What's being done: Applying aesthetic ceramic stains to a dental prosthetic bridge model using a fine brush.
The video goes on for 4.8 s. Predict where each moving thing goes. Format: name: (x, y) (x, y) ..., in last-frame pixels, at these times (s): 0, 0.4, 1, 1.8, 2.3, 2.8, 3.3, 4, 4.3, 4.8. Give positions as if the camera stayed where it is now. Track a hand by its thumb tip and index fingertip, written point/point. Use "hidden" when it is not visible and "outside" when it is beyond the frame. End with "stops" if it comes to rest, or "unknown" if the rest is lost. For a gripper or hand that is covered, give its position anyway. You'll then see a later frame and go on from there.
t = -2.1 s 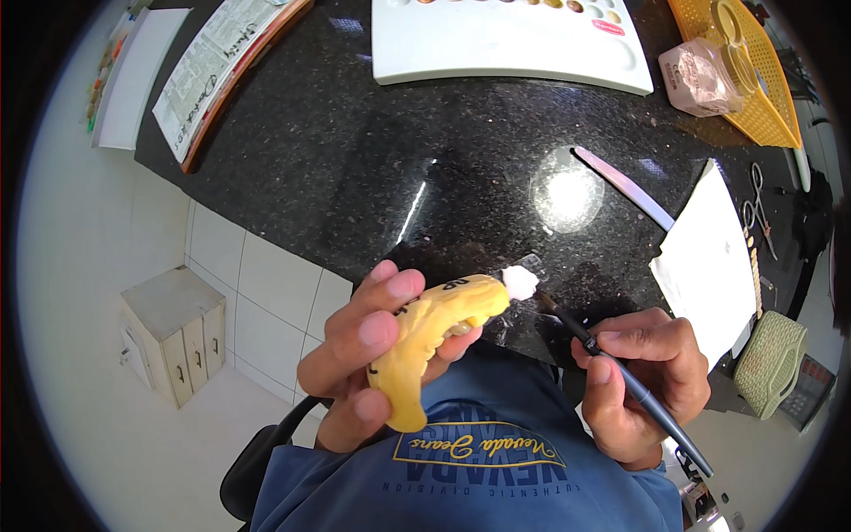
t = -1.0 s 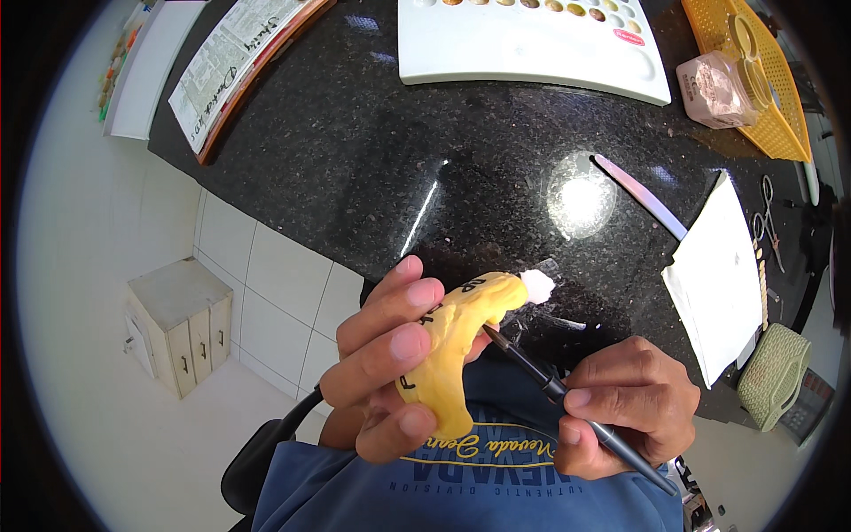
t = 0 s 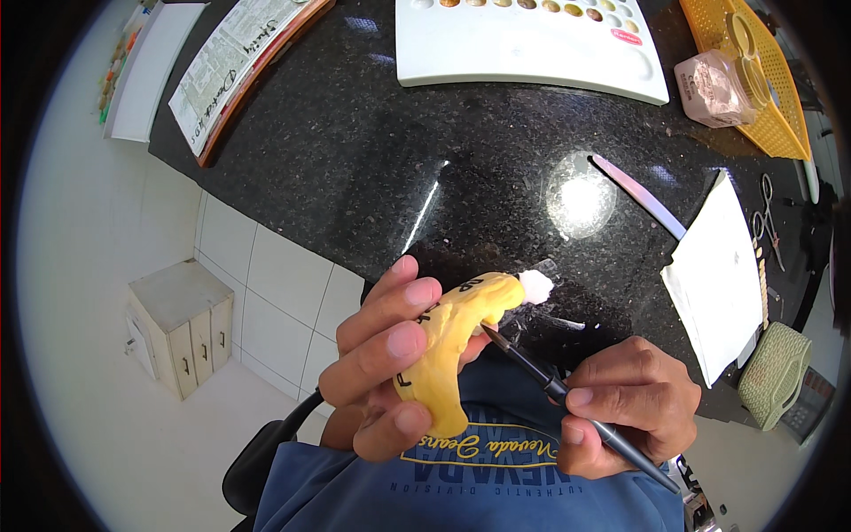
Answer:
fine black brush: (580, 408) (579, 408) (576, 409) (601, 415) (652, 383) (639, 380) (636, 383) (580, 412) (577, 405) (575, 405)
left hand: (479, 331)/(414, 423) (479, 328)/(415, 425) (480, 321)/(413, 417) (485, 328)/(419, 412) (472, 311)/(399, 376) (490, 324)/(380, 376) (492, 325)/(377, 384) (482, 331)/(425, 418) (480, 324)/(424, 409) (476, 322)/(420, 407)
right hand: (546, 415)/(572, 394) (544, 417)/(569, 396) (542, 415)/(566, 393) (570, 427)/(604, 408) (620, 365)/(640, 348) (606, 362)/(632, 349) (597, 365)/(623, 349) (556, 437)/(579, 407) (550, 425)/(570, 399) (549, 428)/(568, 402)

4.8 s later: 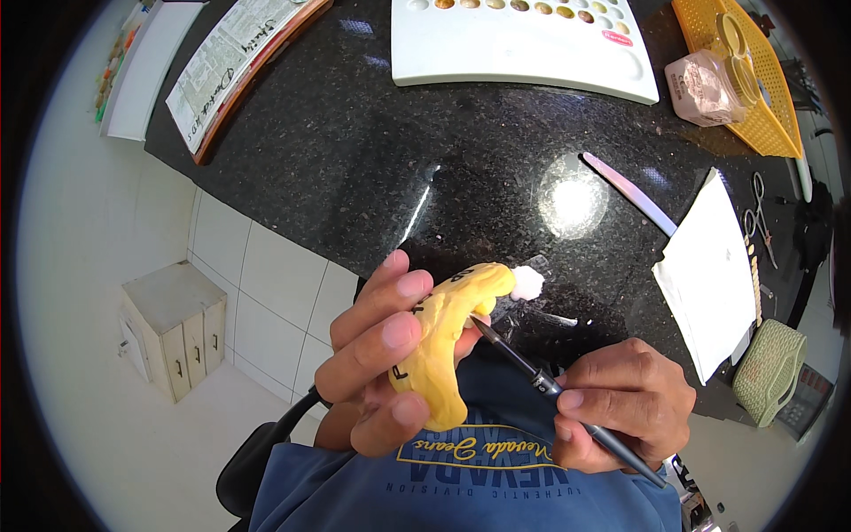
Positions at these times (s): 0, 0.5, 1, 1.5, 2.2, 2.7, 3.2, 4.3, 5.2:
yellow dental model with bridge: (437, 334) (437, 334) (436, 335) (436, 335) (436, 334) (435, 335) hidden (402, 340) (581, 399)
fine black brush: (569, 402) (572, 401) (572, 401) (568, 404) (565, 406) (566, 407) (564, 405) (772, 369) (719, 411)
white paper tissue: (706, 271) (706, 271) (706, 271) (706, 271) (706, 271) (706, 271) (706, 271) (706, 271) (659, 345)
right hand: (543, 425)/(562, 399) (545, 423)/(564, 396) (546, 420)/(566, 396) (542, 427)/(560, 398) (535, 428)/(552, 399) (532, 424)/(550, 400) (533, 426)/(552, 399) (697, 399)/(733, 332) (637, 403)/(661, 382)

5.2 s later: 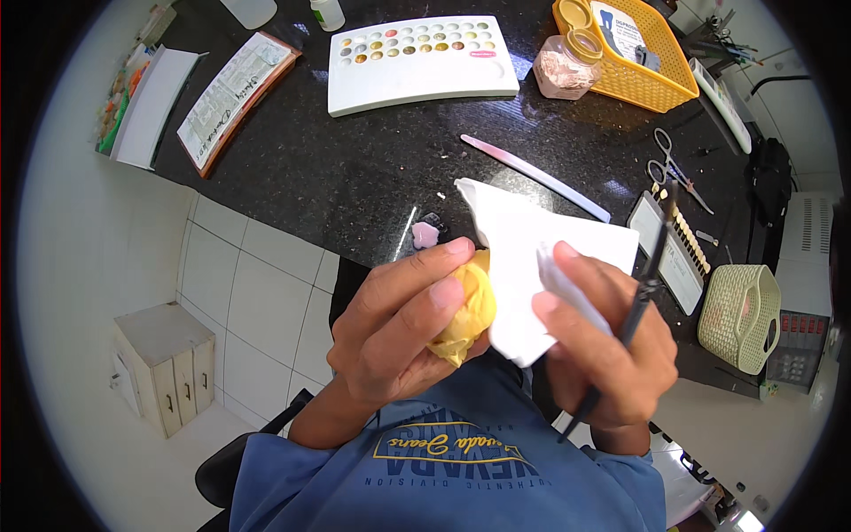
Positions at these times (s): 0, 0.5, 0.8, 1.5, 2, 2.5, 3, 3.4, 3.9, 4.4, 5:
yellow dental model with bridge: (468, 306) (484, 302) (487, 295) (535, 283) (514, 288) (496, 293) (525, 291) (537, 274) (516, 303) (515, 303) (500, 291)
fine black brush: (636, 317) (564, 304) (568, 305) (636, 326) (621, 322) (630, 281) (652, 253) (657, 257) (672, 288) (663, 290) (620, 308)
white paper tissue: (543, 263) (542, 251) (546, 251) (586, 272) (602, 242) (586, 228) (517, 196) (517, 196) (517, 196) (517, 196) (542, 217)
flat pink and blue spatula: (539, 174) (539, 174) (539, 174) (539, 174) (539, 174) (538, 192) (579, 157) stops
left hand: (502, 312)/(452, 279) (508, 318)/(471, 268) (512, 315)/(479, 264) (555, 306)/(524, 243) (529, 316)/(493, 274) (523, 333)/(456, 232) (523, 357)/(492, 200) (479, 299)/(507, 211) (410, 250)/(510, 260) (409, 247)/(514, 264) (434, 300)/(472, 235)
right hand: (544, 325)/(548, 289) (518, 318)/(513, 305) (513, 329)/(519, 300) (540, 358)/(593, 281) (587, 300)/(610, 265) (580, 276)/(612, 235) (573, 290)/(578, 196) (552, 300)/(587, 217) (531, 430)/(598, 263) (531, 415)/(593, 259) (567, 309)/(587, 295)

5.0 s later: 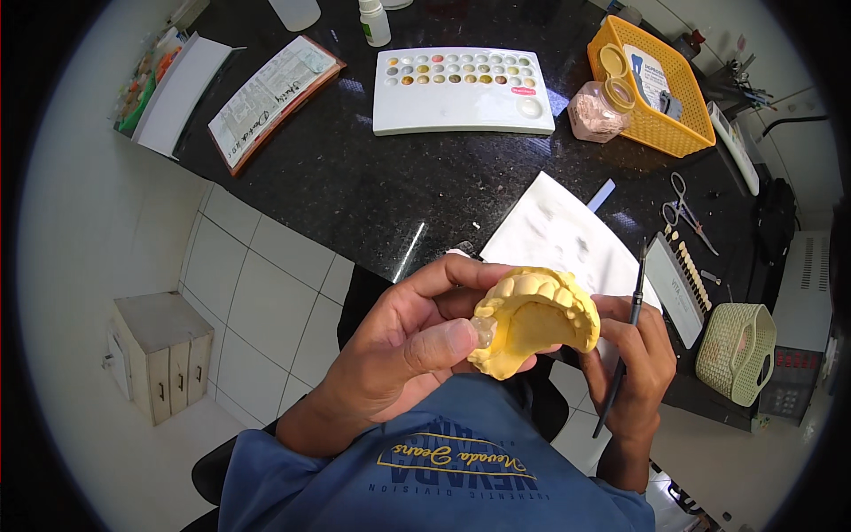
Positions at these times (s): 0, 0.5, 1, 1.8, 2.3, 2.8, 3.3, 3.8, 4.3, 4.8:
yellow dental model with bridge: (532, 319) (552, 347) (554, 356) (553, 356) (549, 366) (488, 329) (376, 289) (389, 302) stops
fine black brush: (629, 339) (656, 316) (643, 336) (640, 330) (634, 327) (624, 320) (546, 343) stops
white paper tissue: (565, 250) (581, 243) stops
left hand: (475, 324)/(506, 265) (490, 317)/(528, 304) (516, 321)/(522, 319) (523, 320)/(513, 334) (506, 346)/(513, 342) (424, 344)/(435, 275) (348, 313)/(358, 231) (363, 324)/(373, 252) stops
right hand: (580, 338)/(600, 326) (572, 414)/(627, 272) (537, 423)/(608, 324) (543, 431)/(609, 314) (552, 434)/(599, 318) (669, 382)/(605, 299) (513, 336)/(543, 327) (507, 338)/(532, 324) stops

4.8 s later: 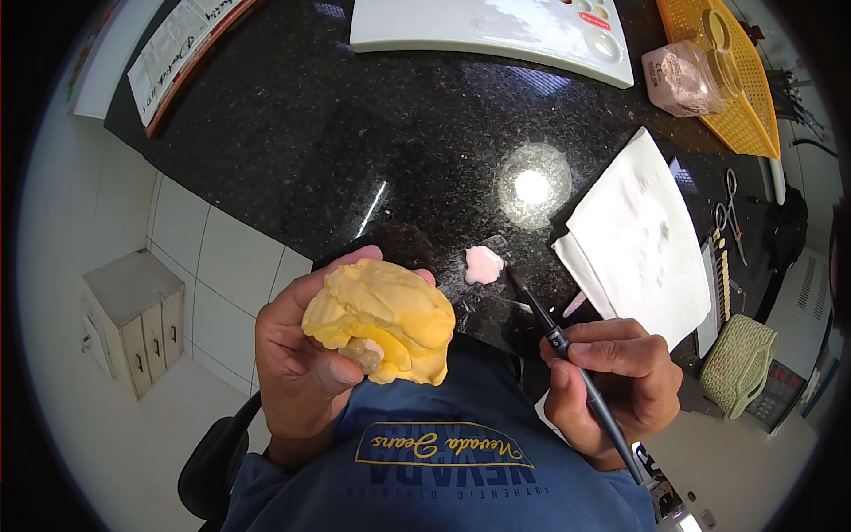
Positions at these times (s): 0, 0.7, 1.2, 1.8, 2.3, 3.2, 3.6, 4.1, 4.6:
yellow dental model with bridge: (382, 322) (413, 317) (436, 312) (439, 315) (436, 316) (431, 316) (433, 318) (439, 321) (440, 322)
fine black brush: (578, 372) (606, 394) (536, 407) (521, 402) stops
left hand: (349, 372)/(341, 233) (372, 360)/(363, 238) (389, 359)/(399, 246) (387, 357)/(404, 247) (387, 354)/(404, 250) (379, 357)/(398, 247) (376, 358)/(397, 245) (388, 355)/(408, 253) (389, 358)/(409, 257)
right hand: (536, 365)/(576, 350) (561, 435)/(617, 403) (515, 432)/(552, 405) (497, 428)/(532, 397) (500, 431)/(535, 401) (498, 436)/(532, 403) (504, 435)/(537, 403) (501, 430)/(535, 401) (498, 432)/(531, 399)

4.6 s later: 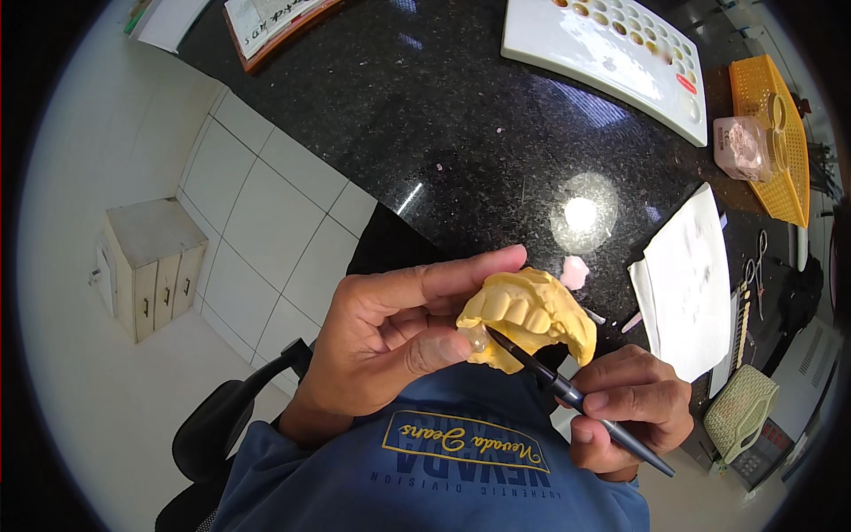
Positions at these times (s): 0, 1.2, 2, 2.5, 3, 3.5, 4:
yellow dental model with bridge: (525, 317) (526, 319) (518, 321) (501, 313) (485, 310) (488, 313) (524, 314)
fine black brush: (580, 400) (580, 401) (578, 413) (662, 397) (635, 375) (637, 375) (635, 431)
left hand: (476, 343)/(502, 254) (481, 340)/(506, 252) (471, 354)/(490, 265) (459, 336)/(462, 237) (449, 335)/(445, 229) (448, 343)/(451, 234) (490, 342)/(489, 242)
right hand: (554, 426)/(589, 397) (556, 425)/(588, 397) (554, 438)/(584, 414) (638, 381)/(660, 360) (605, 358)/(632, 345) (607, 363)/(638, 347) (619, 458)/(661, 436)

